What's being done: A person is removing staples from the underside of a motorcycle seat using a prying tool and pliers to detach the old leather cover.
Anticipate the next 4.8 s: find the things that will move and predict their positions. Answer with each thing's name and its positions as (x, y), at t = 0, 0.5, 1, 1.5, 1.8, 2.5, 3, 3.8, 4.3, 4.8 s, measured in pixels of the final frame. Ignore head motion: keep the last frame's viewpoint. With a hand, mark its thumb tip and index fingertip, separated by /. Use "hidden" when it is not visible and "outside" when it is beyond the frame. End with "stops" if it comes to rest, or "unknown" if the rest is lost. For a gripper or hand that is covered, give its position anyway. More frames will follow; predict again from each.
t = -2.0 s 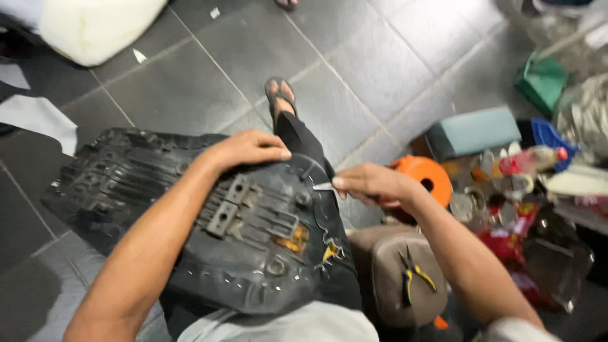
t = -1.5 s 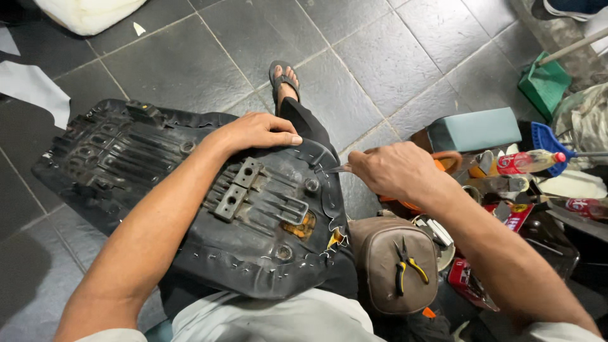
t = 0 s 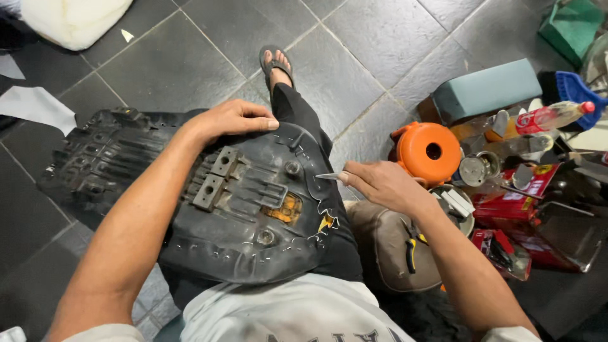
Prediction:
black motorcycle seat: (195, 188) (195, 186) (192, 191) (190, 185) (185, 194) (200, 194) (218, 164) (281, 151) (273, 144) (265, 142)
orange-handled scissors: (361, 181) (372, 177) (373, 174) (376, 142) (370, 157) (289, 119) (320, 217) (349, 210) (356, 196) (346, 201)
left hand: (279, 134)/(280, 134) (277, 132)/(280, 132) (282, 126)/(282, 127) (287, 112)/(285, 127) (266, 111)/(276, 105) (113, 259)/(102, 239) (172, 136)/(163, 78) (231, 142)/(232, 100) (219, 132)/(219, 96) (218, 127)/(214, 95)
right hand: (344, 181)/(353, 188) (347, 183)/(356, 184) (354, 176)/(364, 186) (345, 147)/(355, 148) (332, 142)/(342, 162) (278, 113)/(280, 128) (318, 194)/(306, 203) (339, 202)/(337, 213) (335, 188)/(343, 194) (338, 185)/(336, 199)

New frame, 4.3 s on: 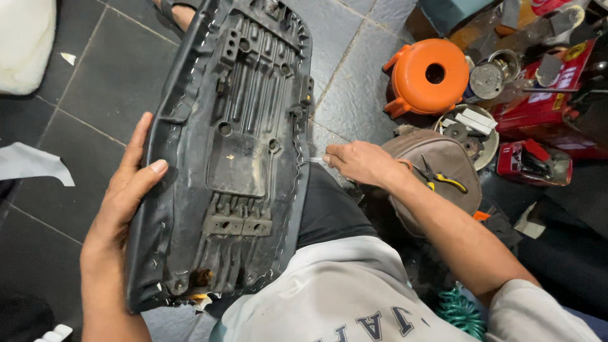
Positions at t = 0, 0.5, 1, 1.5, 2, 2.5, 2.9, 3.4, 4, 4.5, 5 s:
black motorcycle seat: (233, 152) (228, 149) (229, 151) (233, 150) (230, 150) (236, 137) (237, 133) (238, 140) (231, 130) stops
orange-handled scissors: (353, 164) (333, 169) (336, 171) (333, 186) (333, 177) (325, 179) (321, 197) (319, 220) (312, 181) (293, 211) (273, 253)
left hand: (160, 168)/(150, 120) (163, 157)/(151, 116) (164, 155)/(153, 117) (164, 152)/(152, 115) (164, 155)/(150, 113) (180, 137)/(158, 103) (173, 134)/(154, 104) (172, 132)/(151, 103) (170, 123)/(151, 97) (171, 126)/(151, 99) (168, 127)/(151, 102)
right hand: (328, 164)/(340, 167) (330, 161)/(333, 175) (324, 163)/(323, 179) (321, 166)/(323, 183) (324, 172)/(336, 177) (330, 167)/(336, 172) (325, 167)/(324, 183) (325, 176)/(325, 189) (329, 168)/(340, 168) (336, 181)/(348, 182) (338, 199)/(353, 203)

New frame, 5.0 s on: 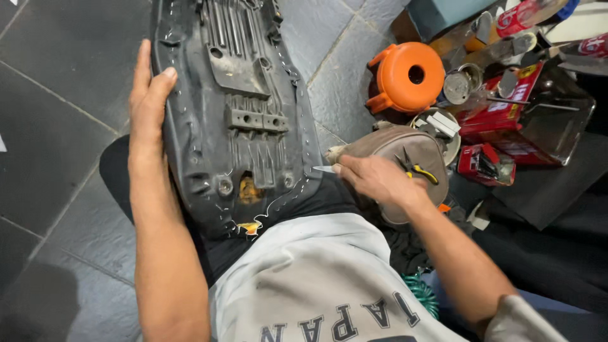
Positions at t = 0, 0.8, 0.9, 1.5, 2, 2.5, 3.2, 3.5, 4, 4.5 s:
black motorcycle seat: (236, 95) (237, 98) (238, 103) (245, 97) (247, 96) (238, 87) (255, 81) (261, 75) (262, 61) (258, 65)
orange-handled scissors: (359, 175) (369, 176) (367, 172) (373, 154) (365, 109) (365, 109) (365, 109) (365, 109) hidden hidden
yellow and black needle-nose pliers: (414, 169) (414, 169) (414, 169) (414, 169) (414, 169) (418, 167) (379, 133) (383, 133) (373, 123) (370, 137)
left hand: (171, 78)/(149, 49) (173, 76)/(150, 46) (172, 75)/(149, 44) (179, 82)/(157, 54) (182, 75)/(161, 45) (169, 77)/(150, 21) (158, 123)/(133, 62) (168, 126)/(140, 66) (162, 121)/(128, 55) (163, 123)/(128, 56)
right hand: (338, 176)/(351, 182) (344, 175)/(352, 173) (342, 174)/(343, 172) (343, 126)/(340, 125) (407, 183)/(428, 157) (408, 189)/(407, 171) (364, 154)/(353, 141) (366, 155)/(359, 144) (358, 147)/(346, 139) (359, 162)/(353, 153)

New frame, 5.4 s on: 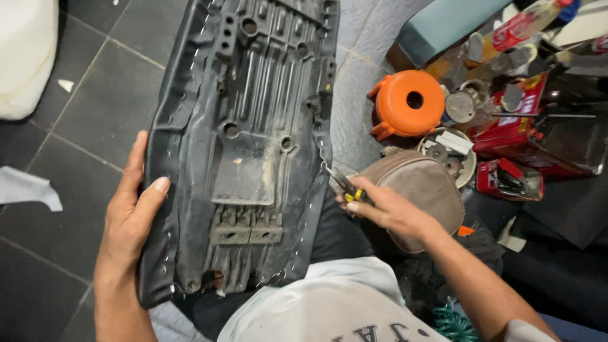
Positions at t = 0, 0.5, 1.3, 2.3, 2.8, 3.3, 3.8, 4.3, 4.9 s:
black motorcycle seat: (247, 138) (245, 139) (245, 140) (244, 144) (238, 152) (230, 158) (235, 160) (236, 159) (235, 164)
yellow and black needle-nose pliers: (350, 190) (356, 194) (353, 180) (357, 204) (349, 212) (351, 213) (345, 203) (347, 221) (354, 219)
left hand: (162, 188)/(142, 142) (162, 188)/(141, 141) (162, 189)/(141, 143) (165, 187)/(145, 139) (166, 188)/(147, 139) (164, 174)/(142, 128) (172, 171)/(146, 130) stops
right hand: (350, 213)/(343, 195) (362, 211)/(350, 189) (359, 199)/(350, 180) (360, 224)/(351, 201) (356, 232)/(356, 224) (348, 234)/(344, 213) (350, 223)/(350, 210) (346, 244)/(341, 223) (346, 240)/(337, 224)

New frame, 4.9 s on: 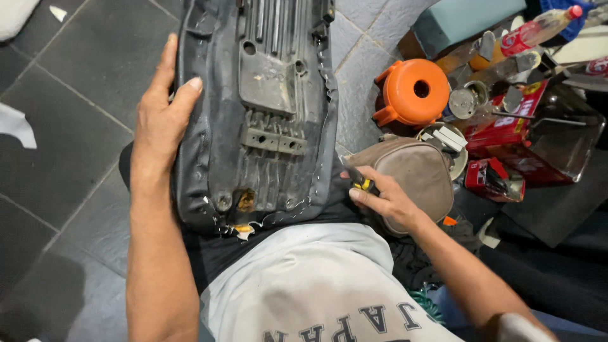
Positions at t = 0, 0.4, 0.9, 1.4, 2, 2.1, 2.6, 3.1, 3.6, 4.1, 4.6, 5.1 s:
black motorcycle seat: (258, 95) (260, 101) (261, 96) (258, 95) (243, 92) (241, 97) (249, 100) (248, 100) (221, 89) (226, 78) stops
yellow and black needle-nose pliers: (361, 181) (352, 199) (349, 207) (346, 192) (352, 188) (352, 188) (357, 205) (345, 194) (334, 164) (326, 141) (323, 134) (320, 145)
left hand: (196, 89)/(173, 42) (200, 90)/(177, 42) (199, 88)/(178, 43) (196, 93)/(173, 46) (171, 85)/(145, 53) (172, 88)/(145, 55) (176, 86)/(152, 54) (172, 88)/(146, 59) (141, 87)/(117, 75) (140, 73)/(118, 54) (141, 73)/(123, 57) (142, 73)/(129, 57)
right hand: (353, 199)/(343, 184) (352, 216)/(348, 208) (345, 221)/(339, 211) (345, 206)/(337, 201) (351, 205)/(343, 199) (352, 203)/(344, 200) (354, 218)/(350, 197) (341, 211)/(341, 201) (332, 180)/(329, 170) (327, 159)/(323, 137) (322, 153)/(318, 138) (319, 161)/(313, 149)

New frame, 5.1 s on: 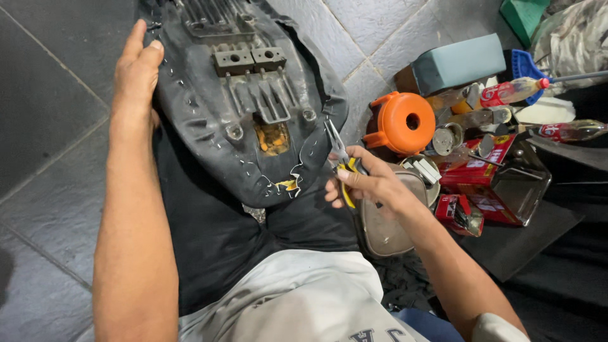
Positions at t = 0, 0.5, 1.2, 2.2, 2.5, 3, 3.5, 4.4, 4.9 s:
black motorcycle seat: (247, 76) (248, 77) (250, 80) (249, 77) (267, 74) (271, 68) (276, 68) (283, 69) (273, 73)
yellow and black needle-nose pliers: (344, 164) (342, 173) (340, 179) (353, 187) (351, 172) (355, 150) (358, 152) (354, 159) (355, 157)
left hand: (159, 51)/(144, 29) (159, 51)/(147, 30) (160, 52)/(150, 31) (155, 55)/(151, 38) (217, 65)/(172, 22) (217, 83)/(197, 35) (214, 88)/(200, 39) (215, 91)/(202, 42) (205, 94)/(192, 46)
right hand: (342, 181)/(334, 167) (339, 191)/(332, 168) (339, 197)/(330, 182) (345, 202)/(345, 185) (347, 191)/(345, 176) (356, 169)/(357, 155) (353, 165)/(350, 151) (359, 178)/(351, 160) (358, 176)/(351, 152)

